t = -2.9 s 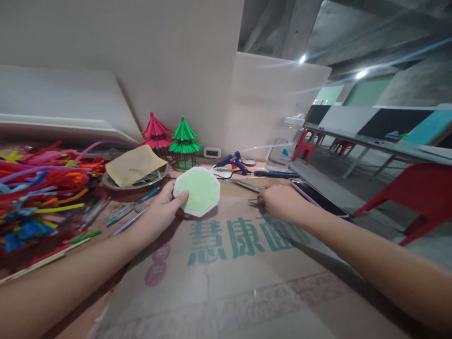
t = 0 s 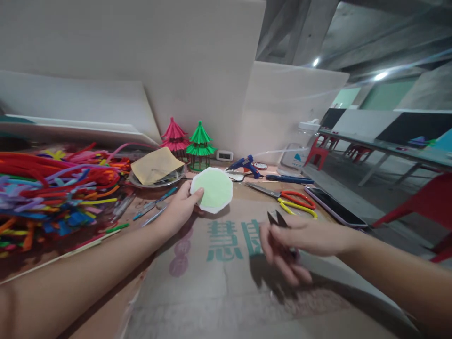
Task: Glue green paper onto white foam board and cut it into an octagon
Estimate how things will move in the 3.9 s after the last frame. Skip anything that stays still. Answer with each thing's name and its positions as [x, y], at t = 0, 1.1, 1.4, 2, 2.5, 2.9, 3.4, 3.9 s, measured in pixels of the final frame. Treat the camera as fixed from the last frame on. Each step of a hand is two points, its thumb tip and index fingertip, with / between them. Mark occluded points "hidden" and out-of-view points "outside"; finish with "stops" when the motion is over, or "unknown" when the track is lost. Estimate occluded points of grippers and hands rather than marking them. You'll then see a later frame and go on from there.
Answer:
small dark thread snips: [281, 227] [245, 193] [244, 189] stops
right hand: [267, 233]/[271, 261] [244, 187]/[233, 197] [243, 185]/[235, 193] [242, 190]/[236, 201] stops

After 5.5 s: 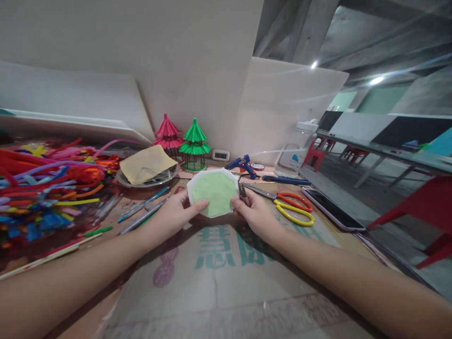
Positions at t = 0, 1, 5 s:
left hand: [210, 200]/[207, 197] [201, 189]/[202, 182] [204, 192]/[204, 186]
right hand: [227, 198]/[231, 200] [237, 190]/[234, 205] [244, 188]/[233, 196]

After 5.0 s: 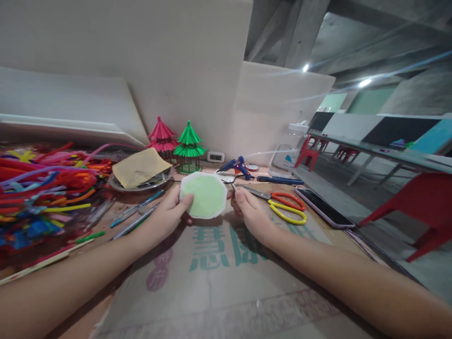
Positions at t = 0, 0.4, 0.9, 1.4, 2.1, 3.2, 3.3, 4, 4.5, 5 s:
green and white foam octagon: [203, 195] [201, 193] [202, 194] [202, 194] [203, 195] [207, 202] [206, 204] [206, 200] [209, 202] [209, 203]
small dark thread snips: [234, 189] [233, 214] [234, 213] [233, 212] [269, 254] [239, 193] [237, 197] [234, 194] stops
thin white foam strip: hidden [234, 219] [232, 218] [238, 225] [266, 267] hidden hidden hidden hidden hidden
left hand: [198, 195]/[198, 188] [196, 193]/[196, 187] [197, 194]/[197, 188] [197, 194]/[198, 188] [197, 194]/[198, 190] [203, 204]/[202, 190] [204, 205]/[204, 194] [202, 201]/[201, 187] [202, 203]/[201, 189] [204, 205]/[203, 191]
right hand: [237, 190]/[227, 198] [230, 227]/[227, 215] [234, 209]/[243, 217] [230, 240]/[237, 217] [268, 262]/[258, 260] [224, 198]/[227, 200] [223, 201]/[227, 205] [237, 191]/[229, 202] [235, 198]/[225, 202] [234, 196]/[227, 204]

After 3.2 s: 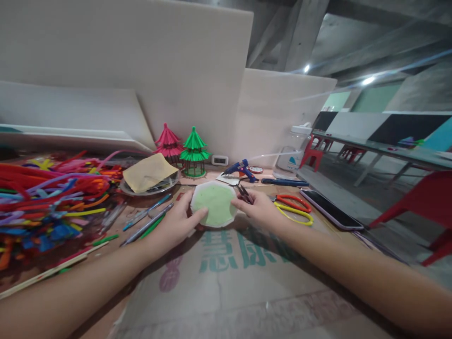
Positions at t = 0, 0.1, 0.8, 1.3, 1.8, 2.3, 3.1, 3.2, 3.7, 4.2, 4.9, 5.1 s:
small dark thread snips: [244, 195] [243, 199] [240, 197] [238, 198] [239, 197] [237, 196] [238, 198] [237, 197] [243, 199] [236, 200] [235, 207] [234, 208]
left hand: [211, 207]/[208, 193] [211, 207]/[210, 196] [210, 203]/[208, 190] [209, 205]/[208, 192] [211, 207]/[209, 194] [210, 206]/[208, 193] [212, 210]/[211, 203] [212, 210]/[211, 203] [213, 208]/[210, 196] [209, 210]/[207, 208] [210, 212]/[205, 212] [211, 213]/[205, 212]
right hand: [231, 200]/[233, 202] [229, 204]/[233, 207] [243, 194]/[235, 204] [241, 200]/[231, 204] [240, 199]/[233, 206] [240, 199]/[232, 202] [240, 200]/[233, 206] [240, 199]/[233, 206] [234, 204]/[233, 204] [241, 205]/[232, 200] [237, 210]/[228, 208] [238, 210]/[228, 209]

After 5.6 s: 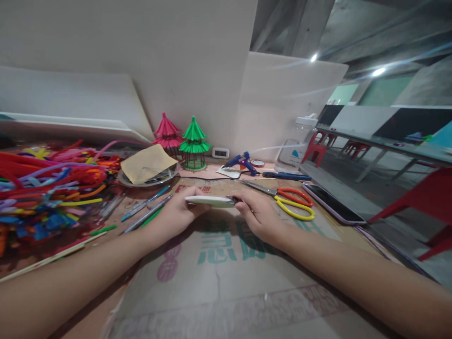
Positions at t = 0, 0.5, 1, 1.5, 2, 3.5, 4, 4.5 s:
small dark thread snips: [234, 200] [231, 201] [239, 185] [238, 187] [238, 190] stops
left hand: [209, 205]/[204, 205] [212, 206]/[206, 208] [210, 197]/[211, 189] [212, 200]/[214, 190] [215, 203]/[213, 197] stops
right hand: [236, 203]/[226, 201] [235, 204]/[226, 204] [243, 188]/[235, 189] [242, 189]/[234, 189] [240, 192]/[234, 189] [239, 194]/[233, 191] stops

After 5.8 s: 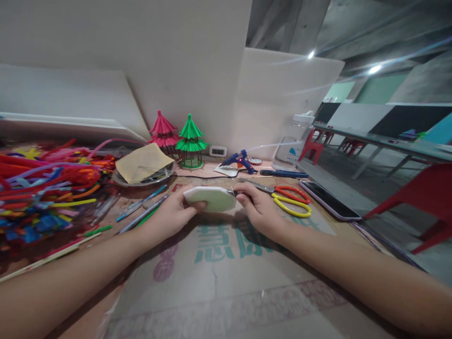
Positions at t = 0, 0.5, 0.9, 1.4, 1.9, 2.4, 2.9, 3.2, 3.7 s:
small dark thread snips: [233, 192] [233, 192] [232, 195] [237, 183] [232, 191] stops
right hand: [236, 195]/[229, 194] [236, 195]/[231, 193] [236, 197]/[229, 197] [240, 186]/[235, 185] [236, 193]/[230, 192] [237, 194]/[229, 193] [236, 192]/[232, 191] [235, 196]/[229, 194] [237, 192]/[231, 192]

